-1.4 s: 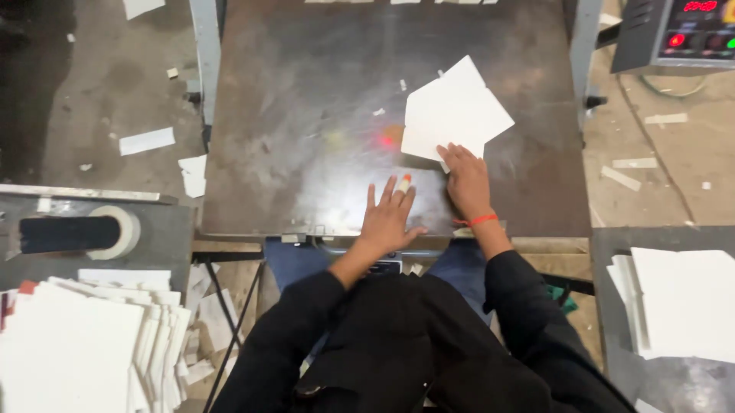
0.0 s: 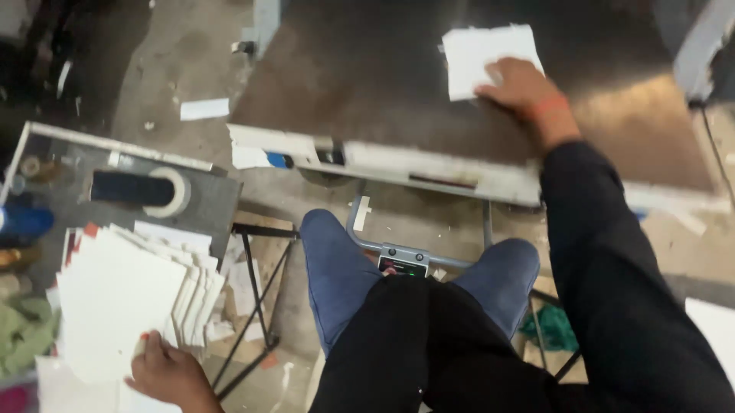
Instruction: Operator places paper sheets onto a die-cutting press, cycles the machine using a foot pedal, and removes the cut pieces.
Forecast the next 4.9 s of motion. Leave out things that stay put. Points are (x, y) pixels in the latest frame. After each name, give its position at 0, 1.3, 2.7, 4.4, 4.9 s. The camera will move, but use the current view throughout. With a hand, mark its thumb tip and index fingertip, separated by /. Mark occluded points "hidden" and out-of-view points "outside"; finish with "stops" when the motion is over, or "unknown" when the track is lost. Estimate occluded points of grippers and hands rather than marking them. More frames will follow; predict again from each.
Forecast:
white paper sheet: (118, 301) (140, 280) hidden hidden hidden
white paper sheet: (491, 61) hidden (135, 239) (137, 271) (137, 271)
white paper sheet: hidden outside (489, 118) hidden hidden
left hand: (162, 354)/(162, 342) (387, 233)/(383, 230) (143, 301)/(146, 284) (536, 410)/(647, 386) (656, 283)/(655, 254)
right hand: (479, 90)/(487, 67) (714, 367)/(723, 373) (500, 155)/(486, 146) outside (714, 354)/(723, 357)

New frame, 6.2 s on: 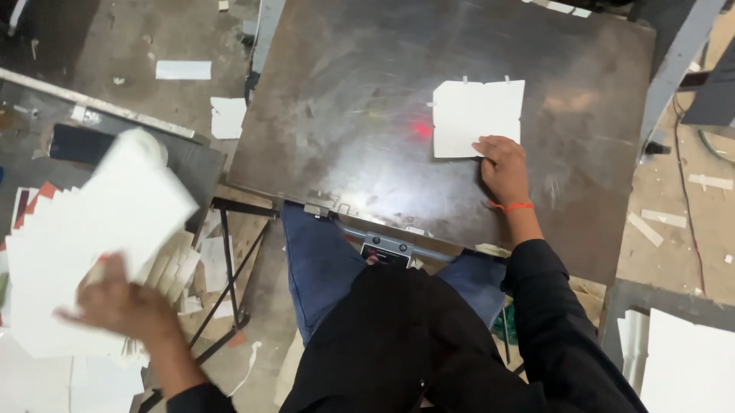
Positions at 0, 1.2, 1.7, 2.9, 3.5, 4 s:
white paper sheet: (129, 209) (90, 266) (90, 266) (90, 266) (90, 266) hidden
white paper sheet: (478, 118) hidden hidden (515, 92) (250, 188) (76, 268)
white paper sheet: hidden (705, 361) (704, 367) (657, 161) (477, 106) (476, 108)
left hand: (127, 272)/(134, 260) (359, 232)/(350, 230) (381, 238)/(376, 238) (486, 171)/(491, 158) (207, 232)/(215, 208) (160, 272)/(141, 270)
right hand: (488, 157)/(474, 147) (662, 310)/(687, 330) (651, 374)/(665, 369) (613, 220)/(628, 195) (486, 146)/(471, 135) (459, 152)/(467, 127)

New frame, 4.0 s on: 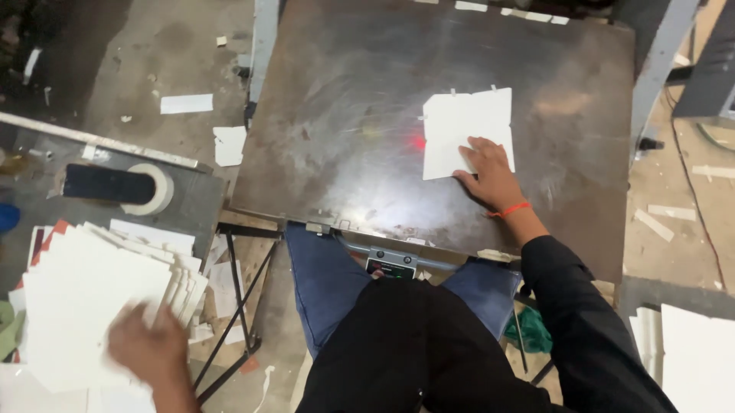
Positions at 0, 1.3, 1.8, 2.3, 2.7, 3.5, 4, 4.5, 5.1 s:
white paper sheet: (94, 310) (112, 308) (112, 308) (112, 308) (112, 308) hidden hidden hidden hidden
white paper sheet: (467, 133) hidden hidden (535, 48) (476, 160) (95, 303) (110, 297) stops
white paper sheet: hidden (730, 375) (724, 358) (622, 256) (529, 163) (469, 132) (486, 119) hidden hidden
left hand: (173, 307)/(154, 306) outside/(564, 410) outside (581, 375)/(652, 352) (453, 239)/(455, 196) (152, 348)/(123, 349) (379, 254)/(378, 249) (386, 240)/(382, 244) (386, 248)/(379, 249)
right hand: (458, 172)/(463, 148) (669, 351)/(712, 370) (691, 379)/(692, 388) unknown

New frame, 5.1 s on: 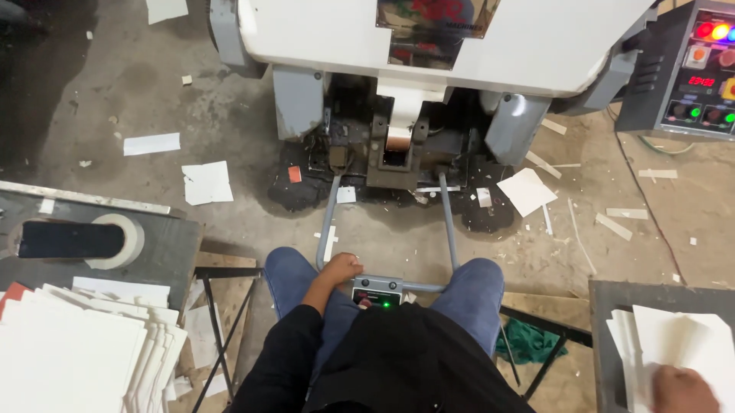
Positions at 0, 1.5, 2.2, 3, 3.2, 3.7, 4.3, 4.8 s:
white paper sheet: hidden (326, 240) (49, 357) (55, 345) stops
white paper sheet: (686, 353) (432, 153) (434, 149) hidden hidden hidden (473, 45) (473, 45)
white paper sheet: hidden hidden hidden (666, 350) (666, 350) (675, 344) (695, 342) (478, 143)
left hand: (361, 269)/(355, 271) (287, 275)/(294, 259) (159, 347)/(147, 341) (333, 237)/(340, 238) (342, 247)/(346, 251) (347, 245)/(339, 251) (384, 291)/(374, 293) (436, 239)/(434, 200)
right hand: (649, 373)/(665, 377) (450, 188)/(436, 178) (435, 182)/(437, 162) (624, 323)/(659, 344) (596, 347)/(638, 365) (642, 366)/(647, 370) (660, 363)/(658, 360) (473, 196)/(467, 172)

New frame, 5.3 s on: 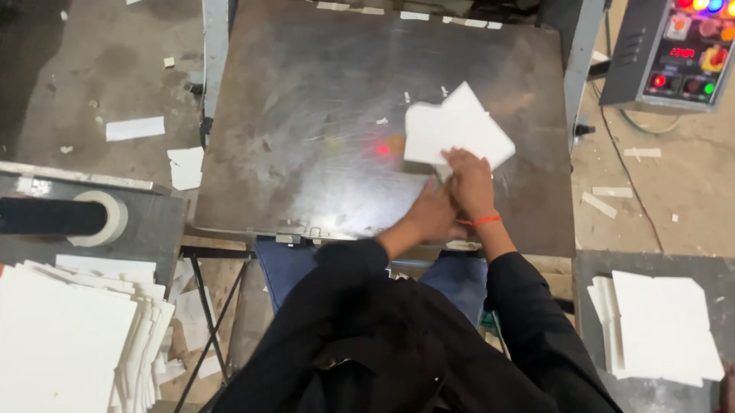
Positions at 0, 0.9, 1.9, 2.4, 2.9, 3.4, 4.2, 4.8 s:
white paper sheet: (436, 135) (41, 356) (59, 334) (59, 334) (59, 334) (59, 334) hidden hidden
white paper sheet: (469, 128) (426, 73) hidden hidden (448, 119) (331, 223) (51, 331) (51, 331)
white paper sheet: hidden hidden (663, 346) (675, 329) (592, 162) (429, 131) (440, 121) hidden
left hand: (463, 234)/(461, 190) (111, 388)/(98, 380) (348, 238)/(348, 241) (342, 235)/(338, 235) (456, 195)/(453, 184) (301, 260)/(314, 244) (246, 269)/(240, 261) (328, 247)/(324, 249)
right hand: (460, 170)/(447, 151) (418, 106)/(423, 76) (611, 355)/(628, 365) (639, 346)/(639, 350) (574, 222)/(581, 198) (453, 167)/(436, 159) (435, 135)/(440, 126) (628, 265)/(648, 273)

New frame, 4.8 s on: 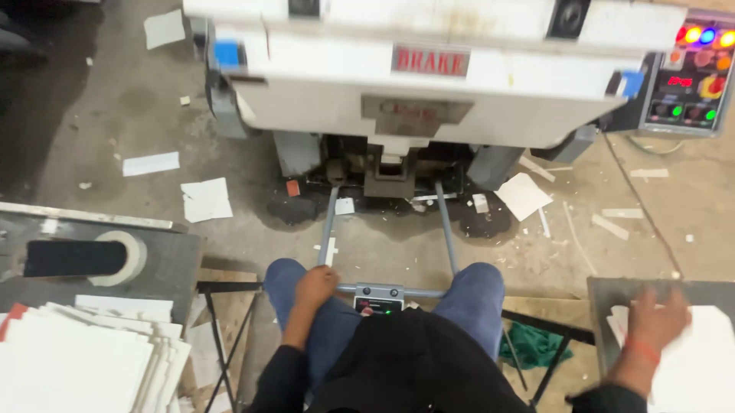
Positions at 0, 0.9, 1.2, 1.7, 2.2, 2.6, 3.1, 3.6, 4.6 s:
white paper sheet: hidden hidden hidden (434, 157) (271, 258) (69, 386) (79, 375) stops
white paper sheet: (689, 358) (704, 361) (693, 346) (510, 176) (422, 170) (423, 170) (432, 131) hidden hidden
left hand: (335, 276)/(331, 278) (396, 312)/(399, 309) (368, 298)/(366, 281) (455, 225)/(445, 196) (244, 290)/(256, 272) (138, 401)/(120, 392) (374, 300)/(369, 286) (351, 250)/(352, 251) (363, 265)/(365, 261)
right hand: (637, 288)/(658, 296) (668, 376)/(672, 387) (691, 367)/(685, 356) (516, 217)/(511, 197) (449, 192)/(435, 183) (431, 199)/(432, 179) (434, 142)/(437, 134) (650, 334)/(695, 366) (653, 360)/(652, 356)

